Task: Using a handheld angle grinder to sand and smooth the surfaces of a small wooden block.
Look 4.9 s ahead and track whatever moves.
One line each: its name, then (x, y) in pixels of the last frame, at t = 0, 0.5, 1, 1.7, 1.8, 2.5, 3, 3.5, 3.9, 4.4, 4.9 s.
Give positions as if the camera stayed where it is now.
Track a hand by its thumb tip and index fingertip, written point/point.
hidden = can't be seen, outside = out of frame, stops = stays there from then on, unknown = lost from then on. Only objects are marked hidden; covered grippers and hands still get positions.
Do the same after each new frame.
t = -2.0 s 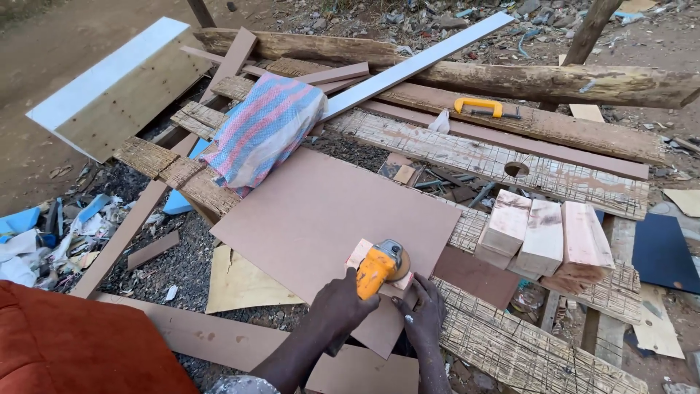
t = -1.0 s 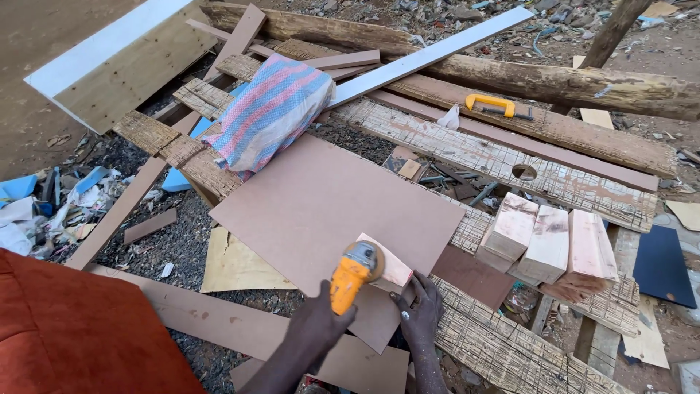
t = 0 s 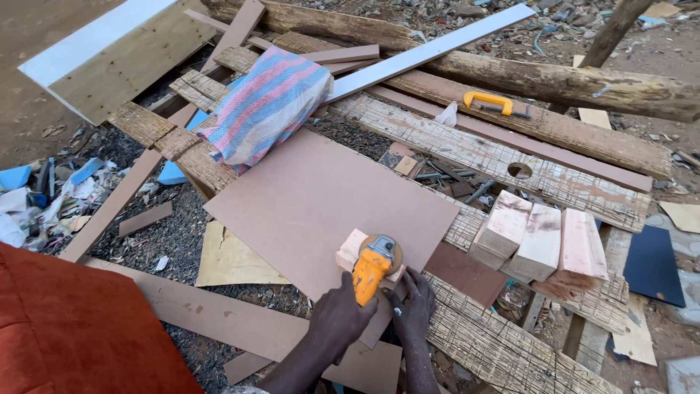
orange angle grinder: (371, 270) (371, 271) (325, 249) (320, 259) (322, 275) (314, 249) (280, 270) (317, 262) (343, 248) (391, 280) (319, 264)
tapered wooden block: (354, 251) (353, 252) (373, 261) (374, 264) (375, 263) (370, 260) (369, 263) (378, 269) (381, 268) (363, 258) (376, 264)
left hand: (373, 302)/(348, 285) (372, 302)/(348, 285) (330, 277)/(308, 272) (324, 287)/(304, 278) (325, 308)/(303, 298) (320, 278)/(298, 271) (290, 296)/(270, 302) (324, 293)/(302, 288) (347, 277)/(324, 265) (381, 315)/(367, 286) (326, 295)/(301, 288)
right hand: (386, 291)/(403, 271) (385, 291)/(404, 272) (382, 290)/(402, 271) (383, 291)/(404, 273) (384, 292)/(404, 272) (382, 291)/(402, 271) (378, 295)/(399, 277) (385, 311)/(424, 269) (381, 297)/(414, 266) (386, 298)/(411, 267) (379, 297)/(412, 265)

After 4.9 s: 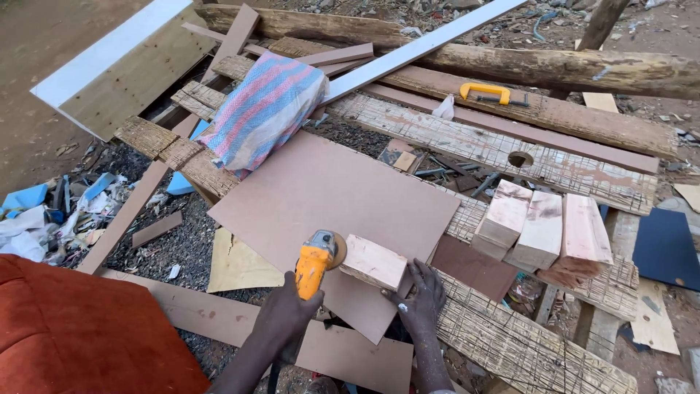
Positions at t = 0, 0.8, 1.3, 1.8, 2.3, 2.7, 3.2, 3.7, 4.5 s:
orange angle grinder: (313, 265) (330, 273) (335, 269) (326, 263) (368, 276) (386, 270) (350, 275) (339, 276) (300, 265)
tapered wooden block: (374, 263) (381, 266) (380, 266) (376, 265) (355, 256) (358, 256) (386, 269) (381, 266) (374, 254)
left hand: (320, 295)/(297, 288) (333, 306)/(311, 296) (336, 304)/(313, 287) (331, 295)/(308, 282) (365, 313)/(345, 293) (382, 305)/(365, 282) (348, 310)/(326, 288) (340, 311)/(317, 296) (309, 299)/(287, 286)
right hand: (378, 295)/(410, 262) (380, 297)/(412, 262) (382, 296)/(411, 262) (378, 296)/(411, 262) (380, 295)/(410, 261) (389, 298)/(408, 263) (378, 296)/(409, 264) (379, 298)/(410, 263) (391, 270)/(405, 285)

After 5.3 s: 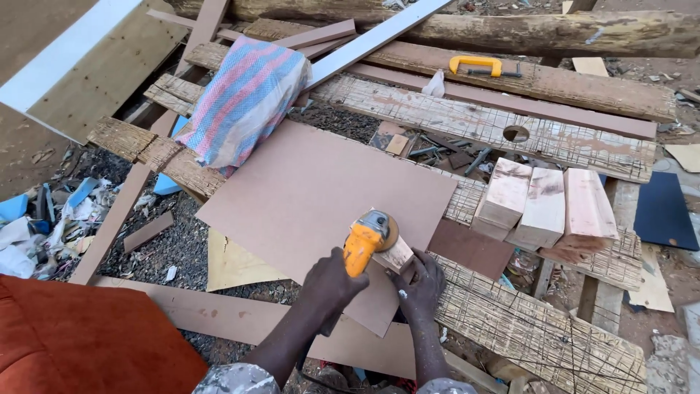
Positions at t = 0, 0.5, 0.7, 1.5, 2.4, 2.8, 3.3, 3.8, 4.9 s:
orange angle grinder: (362, 242) (353, 239) (335, 237) (333, 252) (335, 249) (296, 254) (323, 259) (354, 248) (344, 219)
left hand: (369, 276)/(343, 265) (354, 277)/(336, 265) (337, 274)/(319, 262) (339, 286)/(318, 272) (344, 284)/(322, 272) (309, 283)/(290, 277) (331, 294)/(311, 280) (357, 283)/(334, 267) (348, 250)/(325, 246)
right hand: (386, 272)/(406, 258) (391, 278)/(410, 257) (388, 276)/(409, 255) (394, 277)/(412, 263) (389, 276)/(409, 263) (415, 268)/(425, 299) (411, 271)/(428, 250) (410, 268)/(425, 249) (405, 274)/(420, 250)

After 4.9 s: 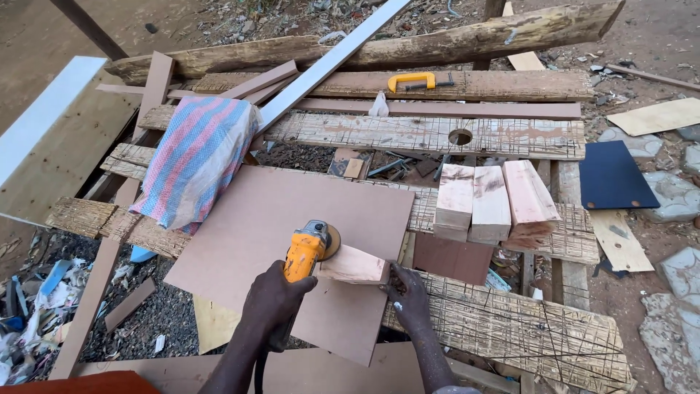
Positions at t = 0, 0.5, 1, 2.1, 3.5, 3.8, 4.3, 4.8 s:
orange angle grinder: (304, 251) (343, 269) (319, 274) (373, 276) (306, 288) (350, 281) (340, 269) (286, 294)
tapered wooden block: (357, 266) (375, 272) (372, 269) (345, 265) (369, 274) (382, 276) (376, 271) (370, 263)
left hand: (313, 281)/(291, 281) (347, 307)/(324, 293) (330, 311)/(310, 297) (373, 313)/(348, 283) (318, 322)/(294, 308) (355, 317)/(333, 299) (351, 304)/(329, 287) (302, 327)/(280, 315)
right hand: (382, 290)/(392, 263) (391, 291)/(390, 258) (385, 290)/(399, 267) (384, 290)/(392, 275) (388, 290)/(401, 269) (386, 290)/(399, 268) (386, 276)/(393, 264) (396, 281)/(397, 272)

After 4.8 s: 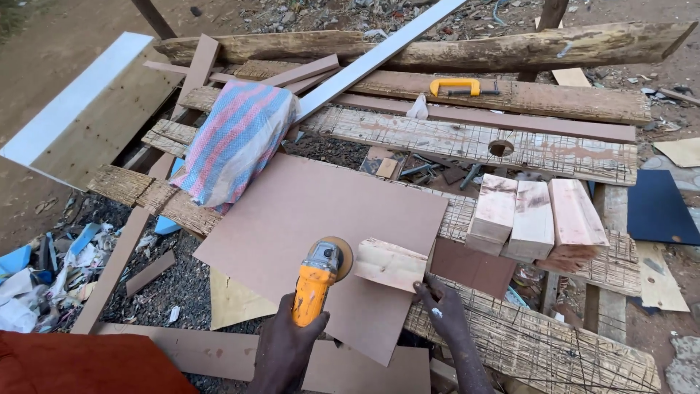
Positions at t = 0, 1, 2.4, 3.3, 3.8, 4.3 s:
orange angle grinder: (314, 285) (389, 286) (299, 261) (279, 254) (300, 242) (300, 242)
tapered wooden block: (390, 266) (370, 268) (388, 287) (378, 285) (393, 280) (471, 307)
left hand: (324, 319)/(303, 305) (399, 325)/(367, 306) (324, 315)/(310, 311) (305, 290)/(279, 282) (384, 303)/(366, 298) (488, 335)/(452, 310)
right hand: (418, 288)/(418, 278) (415, 309)/(389, 298) (301, 275)/(311, 282) (389, 315)/(393, 276) (389, 303)/(417, 295) (469, 346)/(481, 337)

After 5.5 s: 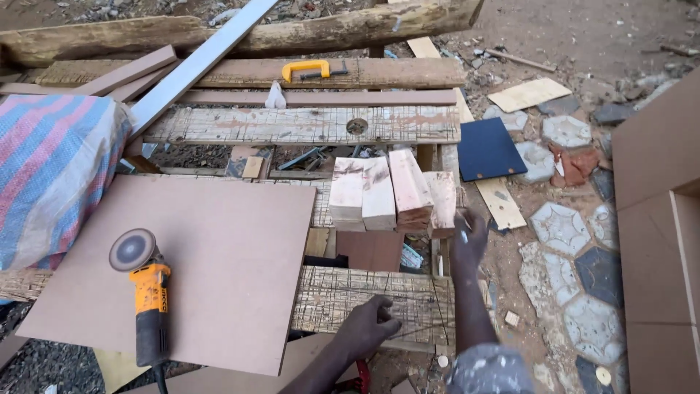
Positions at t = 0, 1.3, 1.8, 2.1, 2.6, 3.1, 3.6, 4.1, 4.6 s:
orange angle grinder: (150, 287) (150, 287) (150, 287) (150, 287) (150, 287) (150, 287) (150, 287) (152, 268) (167, 294)
wooden block with red marks: hidden hidden hidden hidden hidden (48, 276) (178, 297) (235, 261) (230, 263)
pink and blue striped woven bag: (52, 175) (101, 155) (64, 163) (35, 160) (22, 162) stops
left hand: (397, 326)/(391, 306) (120, 223)/(130, 219) (133, 211)/(137, 208) (129, 221)/(128, 216) (64, 212)/(53, 206) (44, 289)/(66, 298) (142, 277)/(173, 298) (189, 291)/(147, 295) (187, 311)/(184, 328)
right hand: (457, 216)/(463, 210) (128, 242)/(153, 216) (104, 237)/(119, 245) (69, 230)/(82, 240) (80, 230)/(86, 240) (66, 302)/(57, 250) (213, 325)/(217, 269) (250, 265)/(288, 253) (171, 315)/(210, 294)

